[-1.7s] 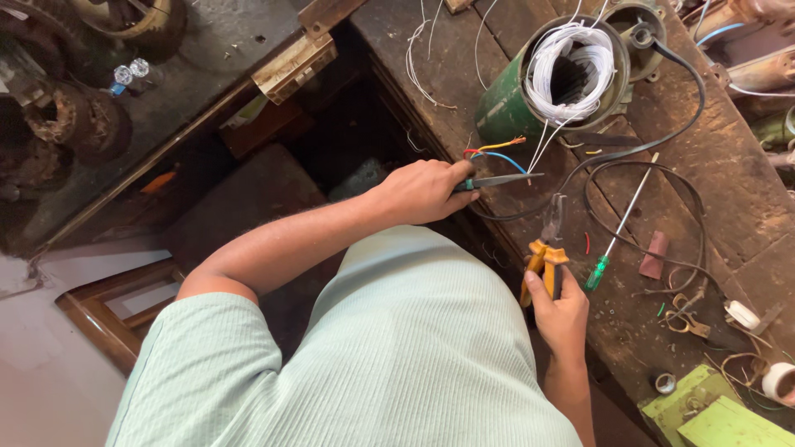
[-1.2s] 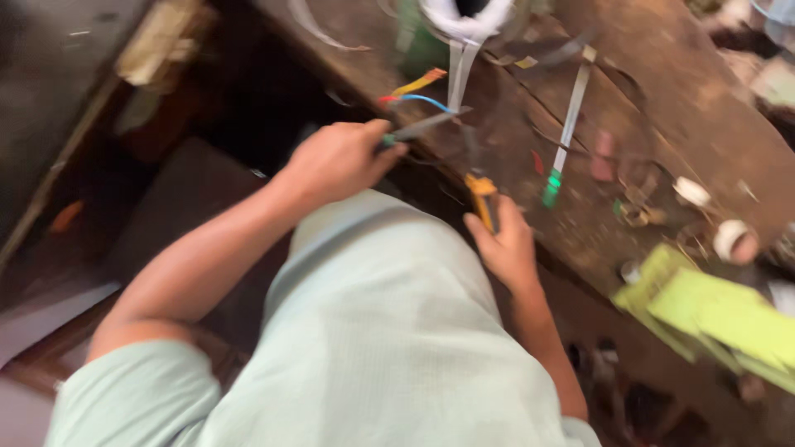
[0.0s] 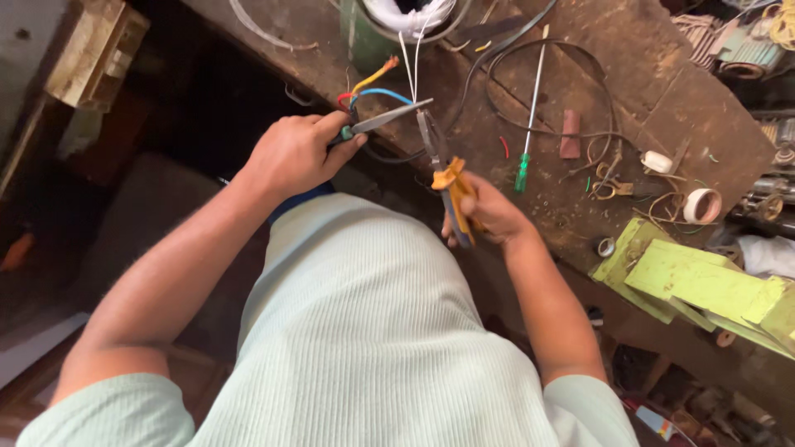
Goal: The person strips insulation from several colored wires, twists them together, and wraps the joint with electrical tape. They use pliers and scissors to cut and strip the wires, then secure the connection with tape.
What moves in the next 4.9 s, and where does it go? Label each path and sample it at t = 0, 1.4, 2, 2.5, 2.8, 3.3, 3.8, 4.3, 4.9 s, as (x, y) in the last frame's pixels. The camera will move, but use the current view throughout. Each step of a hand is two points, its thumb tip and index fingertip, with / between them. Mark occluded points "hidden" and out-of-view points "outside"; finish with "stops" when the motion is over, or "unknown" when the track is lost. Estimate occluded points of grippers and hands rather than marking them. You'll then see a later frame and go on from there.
green-handled needle-nose pliers: (355, 129) (353, 142) (331, 151) (458, 135) (495, 138) stops
yellow-handled combination pliers: (447, 178) (457, 181) (480, 202) (547, 190) (553, 181) (557, 186) stops
green motor housing with white windings: (400, 21) (400, 21) (400, 21) (400, 21) (400, 21) outside (446, 17) (427, 10) (416, 1)
left hand: (362, 142)/(337, 136) (359, 157)/(331, 152) (337, 167)/(324, 152) (462, 147)/(452, 139) (459, 177)/(468, 157) (425, 1)/outside (421, 77)/(420, 62) (381, 99)/(379, 66) (396, 102)/(391, 79)
right hand: (450, 211)/(440, 182) (451, 207)/(473, 197) (481, 227)/(473, 212) (522, 197)/(549, 201) (537, 170)/(561, 169) (439, 29)/outside (400, 98)/(432, 73) (405, 95)/(442, 51) (406, 76)/(387, 55)

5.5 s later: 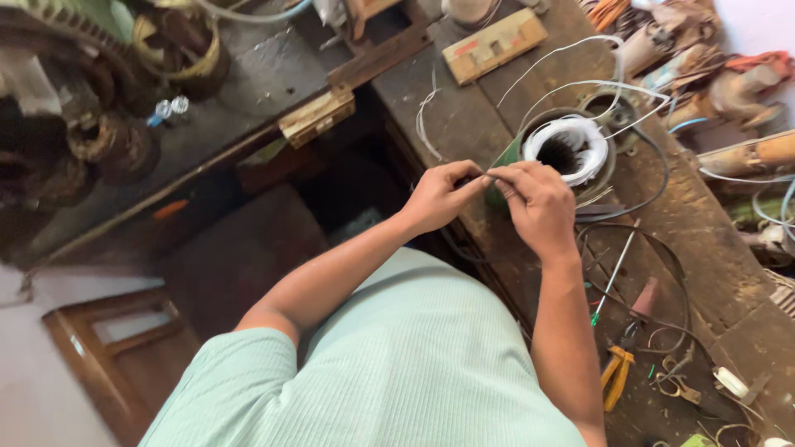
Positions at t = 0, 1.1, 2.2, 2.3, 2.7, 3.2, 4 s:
black cable with red, yellow and blue wires: (472, 181) (484, 215) (423, 192) (430, 201) (430, 201) (430, 201) (431, 192)
small roll of black electrical tape: outside outside outside outside (651, 391) (526, 251) (518, 241)
left hand: (487, 184)/(483, 182) (502, 229)/(497, 244) (365, 149)/(371, 141) (354, 141)/(359, 131) (354, 181)/(356, 179) (485, 267)/(493, 240) (489, 230)/(490, 205)
right hand: (498, 182)/(495, 172) (511, 222)/(511, 214) (583, 368)/(596, 374) (611, 411)/(634, 426) (611, 384)/(626, 388) (483, 276)/(497, 265) (513, 271)/(515, 267)

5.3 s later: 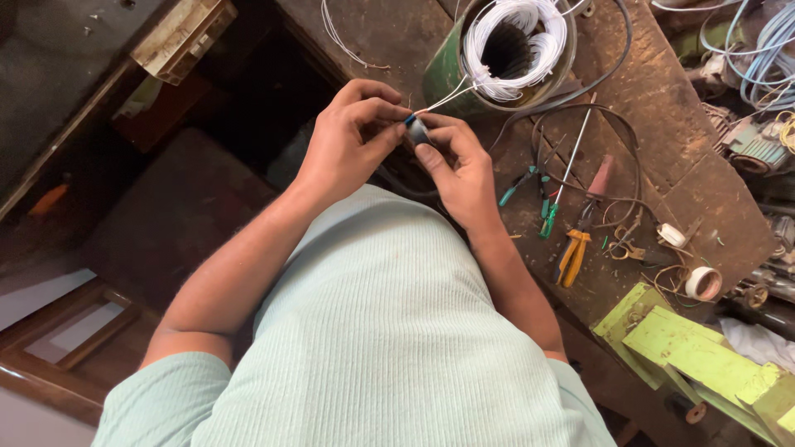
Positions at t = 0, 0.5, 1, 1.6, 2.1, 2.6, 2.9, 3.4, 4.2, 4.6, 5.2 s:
black cable with red, yellow and blue wires: (388, 130) (384, 112) (383, 113) (382, 116) (375, 121) (379, 112) (379, 116) (381, 113) (370, 104) (388, 116) (414, 97)
small roll of black electrical tape: (416, 130) (406, 86) (406, 85) (422, 81) (429, 105) (424, 112) (419, 82) (413, 120) (442, 161) (564, 157) (576, 174)
left hand: (400, 131)/(404, 116) (405, 108)/(392, 106) (413, 108)/(393, 114) (410, 116)/(397, 108) (397, 116)/(396, 96) (403, 103)/(393, 97) (406, 108)/(389, 109) (394, 105)/(382, 99) (384, 98)/(381, 92) (419, 102)/(417, 93) (424, 98)/(420, 98)
right hand: (421, 149)/(422, 141) (422, 123)/(448, 74) (442, 124)/(457, 92) (445, 120)/(456, 94) (451, 109)/(464, 105) (421, 125)/(434, 119) (449, 107)/(450, 94) (396, 126)/(399, 109) (421, 174)/(418, 150) (545, 144)/(565, 136) (443, 107)/(439, 81)

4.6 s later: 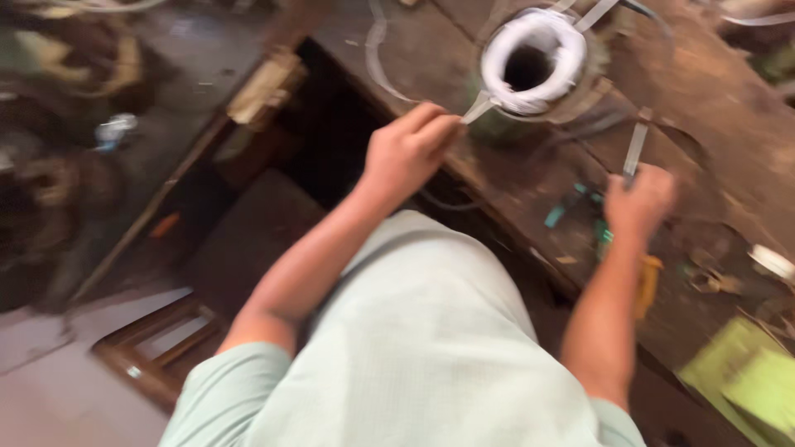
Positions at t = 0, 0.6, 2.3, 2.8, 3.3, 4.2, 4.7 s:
black cable with red, yellow and blue wires: (429, 143) (454, 126) hidden (370, 141) stops
dark grey rubber insulation sheet: hidden hidden hidden hidden outside (530, 193) (551, 202)
right hand: (607, 170)/(630, 160) (485, 134)/(478, 109) unknown

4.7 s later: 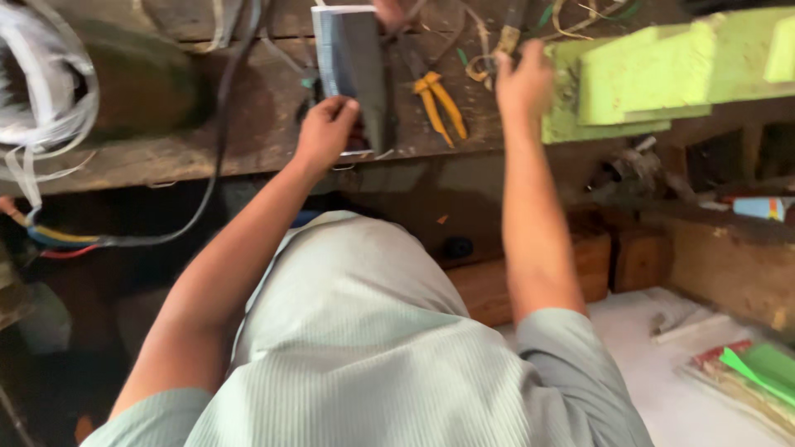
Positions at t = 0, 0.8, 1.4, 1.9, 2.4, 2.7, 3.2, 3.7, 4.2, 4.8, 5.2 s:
dark grey rubber insulation sheet: (352, 79) (356, 80) (351, 67) (352, 70) (350, 71) (356, 79) (348, 89) (348, 95) (341, 84) (342, 84) (340, 74)
brass-handled scissors: (507, 41) (505, 39) (514, 77) (517, 68) (507, 101) (435, 182) (362, 178) (355, 166) (354, 143) (348, 142) (348, 124)
left hand: (362, 98)/(367, 100) (360, 130)/(354, 97) (356, 108)/(351, 81) (351, 110)/(345, 97) (354, 112)/(347, 92) (362, 110)/(355, 82) (341, 92)/(333, 62) (344, 95)/(336, 67) (342, 105)/(335, 76) (337, 52)/(324, 4) (339, 59)/(322, 13)
right hand: (493, 38)/(528, 30) (473, 41)/(515, 28) (474, 79)/(516, 57) (495, 76)/(525, 53) (484, 106)/(502, 110) (427, 207)/(428, 211) (358, 198)/(354, 214) (345, 182)/(344, 201) (349, 158)/(338, 186) (334, 155)/(338, 181) (335, 133)/(338, 161)

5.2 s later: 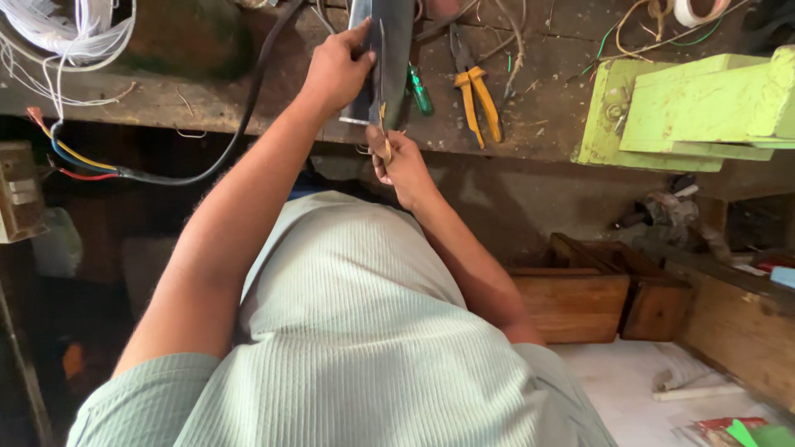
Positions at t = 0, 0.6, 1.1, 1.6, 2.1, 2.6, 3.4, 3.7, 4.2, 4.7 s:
brass-handled scissors: (381, 107) (387, 81) (390, 54) (390, 51) (410, 82) (383, 93) (376, 46) stops
narrow dark rubber strip: hidden hidden (375, 108) (362, 33) outside (359, 27) (341, 102) (332, 114) (257, 139) (258, 149)
left hand: (385, 44)/outside (388, 26)/outside (389, 29)/outside (384, 18)/outside (346, 2)/outside (348, 25)/(346, 19) (358, 111)/(353, 107) (305, 128)/(310, 125) (254, 141)/(264, 148) (243, 156)/(261, 149)
right hand: (367, 117)/(365, 146) (377, 86)/(371, 121) (378, 59)/(378, 100) (370, 62)/(384, 94) (394, 117)/(400, 128) (376, 126)/(378, 139) (383, 101)/(370, 91) (374, 111)/(369, 101) (253, 145)/(241, 124) (268, 156)/(262, 142)

